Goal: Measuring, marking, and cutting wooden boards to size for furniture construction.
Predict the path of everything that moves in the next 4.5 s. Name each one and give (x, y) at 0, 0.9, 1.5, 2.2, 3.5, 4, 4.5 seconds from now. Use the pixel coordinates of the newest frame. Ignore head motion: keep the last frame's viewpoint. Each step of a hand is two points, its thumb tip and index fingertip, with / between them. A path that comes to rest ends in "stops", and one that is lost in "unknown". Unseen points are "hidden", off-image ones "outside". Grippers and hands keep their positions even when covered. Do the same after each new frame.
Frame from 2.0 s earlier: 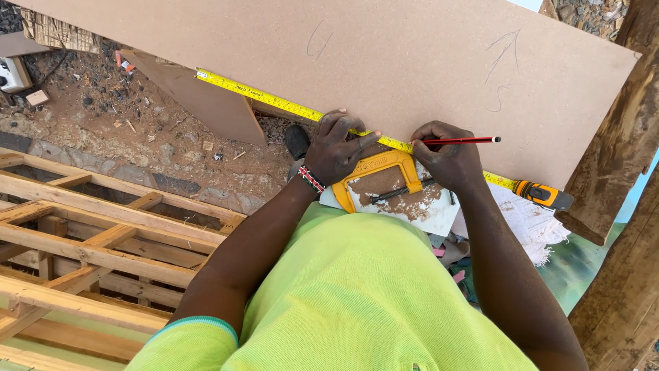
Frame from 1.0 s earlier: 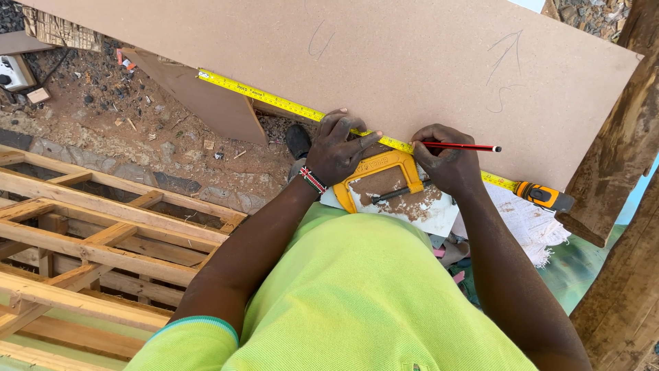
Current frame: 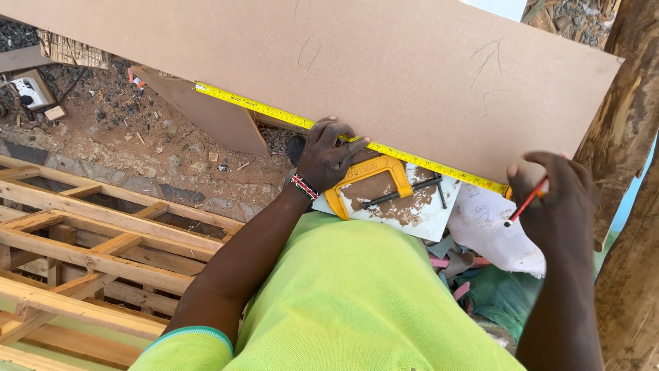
yellow tape measure with orange case: (525, 194) (590, 68) (604, 44) (610, 32) stops
red and black pencil: (528, 200) (598, 72) (609, 55) (610, 42) outside stops
left hand: (358, 144)/(369, 139) (400, 11)/(417, 1) (404, 5)/outside (404, 6)/outside (405, 7)/outside stops
right hand: (512, 173)/(523, 161) (568, 67)/(601, 62) (578, 57)/(612, 46) (576, 43)/(613, 32) outside stops

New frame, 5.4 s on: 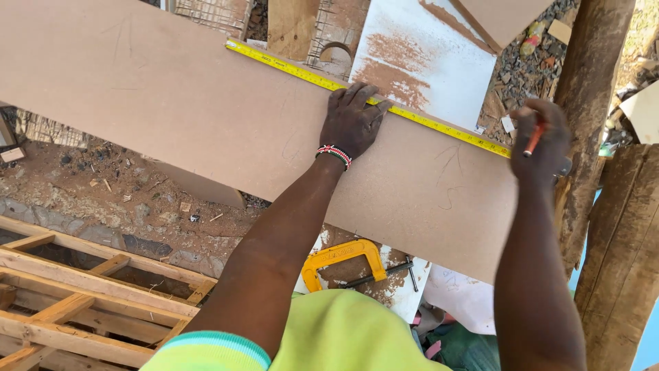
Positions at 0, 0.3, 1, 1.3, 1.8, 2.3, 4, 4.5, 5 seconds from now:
yellow tape measure with orange case: (551, 165) (538, 176) (476, 204) (443, 190) (277, 256) (195, 248) hidden hidden hidden
red and black pencil: (535, 137) (548, 182) (476, 216) (445, 203) (317, 244) (221, 252) (215, 157) (213, 157) (223, 159)
left hand: (380, 114)/(390, 103) (384, 112)/(394, 103) (330, 204)/(323, 176) (319, 238)/(312, 210) (297, 293)/(260, 226) (219, 265)/(205, 233) unknown
right hand: (526, 105)/(521, 103) (523, 163)/(544, 168) (463, 201)/(479, 195) (427, 187)/(447, 181) (278, 235)/(283, 234) (185, 258)/(207, 243) (203, 161)/(199, 147) (203, 164)/(198, 148) (211, 163)/(203, 147)

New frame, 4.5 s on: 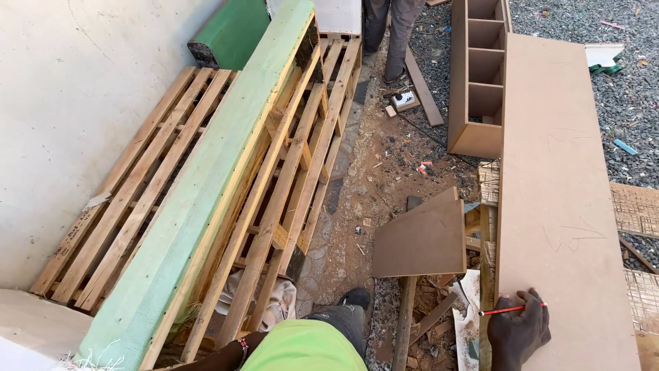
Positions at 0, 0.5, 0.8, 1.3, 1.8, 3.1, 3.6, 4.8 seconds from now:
red and black pencil: (513, 308) (512, 316) (512, 317) (516, 324) (524, 338) (602, 363) (503, 174) (644, 58)
long MDF board with pencil marks: (557, 201) (557, 201) (557, 201) (557, 201) (557, 201) (626, 265) outside outside
right hand: (504, 299)/(516, 294) (504, 304)/(519, 299) (507, 304)/(518, 298) (523, 315)/(529, 311) (531, 325)/(551, 345) (602, 350)/(626, 365) (517, 166)/(518, 170) outside

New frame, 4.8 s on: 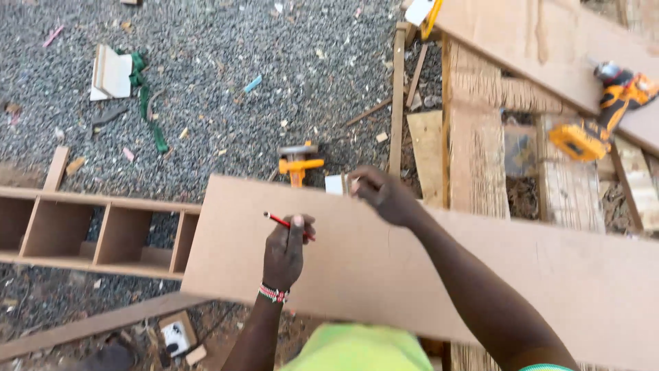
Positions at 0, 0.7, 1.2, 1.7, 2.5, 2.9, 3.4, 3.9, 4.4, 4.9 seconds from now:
red and black pencil: (288, 225) (300, 212) (303, 206) (302, 207) (304, 216) (304, 211) (306, 211) (303, 206) (325, 288) (346, 299)
yellow C-clamp: (431, 18) outside (432, 0) outside outside (407, 17) (407, 30) (411, 138) outside outside
white wooden straightedge strip: (420, 10) (420, 10) (420, 10) (420, 10) (420, 10) (420, 10) outside (394, 66) outside (355, 319)
left hand: (296, 217)/(314, 223) (310, 205)/(324, 215) (311, 198)/(325, 211) (310, 199)/(324, 211) (311, 206)/(325, 218) (311, 202)/(326, 215) (313, 202)/(327, 215) (308, 199)/(322, 208) (301, 337)/(332, 275) (350, 313)/(340, 316)
right hand: (358, 187)/(349, 176) outside outside outside (421, 1)/(434, 14) (411, 16)/(408, 21) (407, 22)/(412, 28) (425, 128)/(430, 137) outside outside

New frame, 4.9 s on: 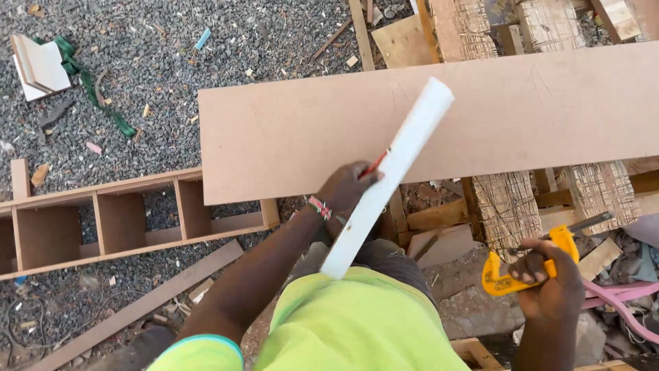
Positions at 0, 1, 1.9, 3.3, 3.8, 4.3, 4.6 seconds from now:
red and black pencil: (374, 165) (384, 109) (386, 123) (435, 174) (434, 167) (436, 146) (366, 114)
yellow C-clamp: (535, 265) (436, 213) (423, 201) (428, 202) (422, 197) (420, 189) (415, 185)
white wooden straightedge strip: (388, 175) (390, 123) (375, 118) (367, 101) (367, 101) (367, 101) (378, 112)
left hand: (382, 174)/(373, 184) (404, 129)/(380, 88) (397, 127)/(387, 94) (421, 171)/(416, 164) (416, 166)/(407, 163) (423, 147)/(448, 146) (366, 121)/(363, 108)
right hand: (544, 244)/(526, 246) (432, 223)/(419, 223) (420, 211)/(410, 204) (415, 204)/(412, 191) (410, 199)/(404, 191) stops

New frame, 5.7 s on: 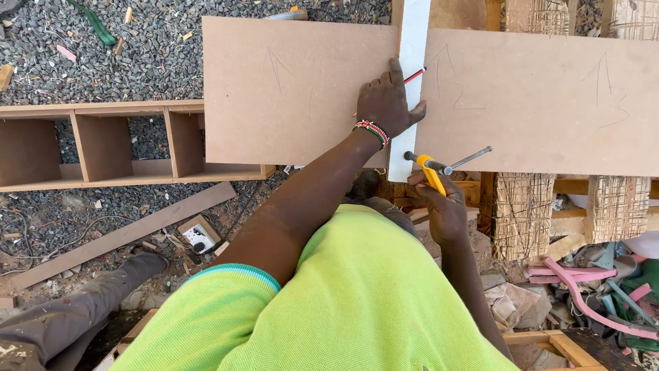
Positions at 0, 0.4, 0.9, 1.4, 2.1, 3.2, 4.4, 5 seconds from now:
red and black pencil: (408, 79) (411, 82) (414, 84) (414, 83) (412, 85) (410, 85) (475, 211) (466, 198)
left hand: (426, 101)/(393, 58) (424, 87)/(390, 44) (426, 87)/(392, 45) (426, 87)/(392, 46) (425, 88)/(392, 48) (426, 89)/(391, 48) (414, 172)/(414, 162) (425, 151)/(416, 155)
right hand: (421, 185)/(412, 179) (419, 186)/(414, 177) (420, 186)/(415, 176) (422, 187)/(412, 180) (420, 184)/(412, 177) (419, 184)/(412, 176) (430, 197)/(421, 190) (411, 179)/(407, 172)

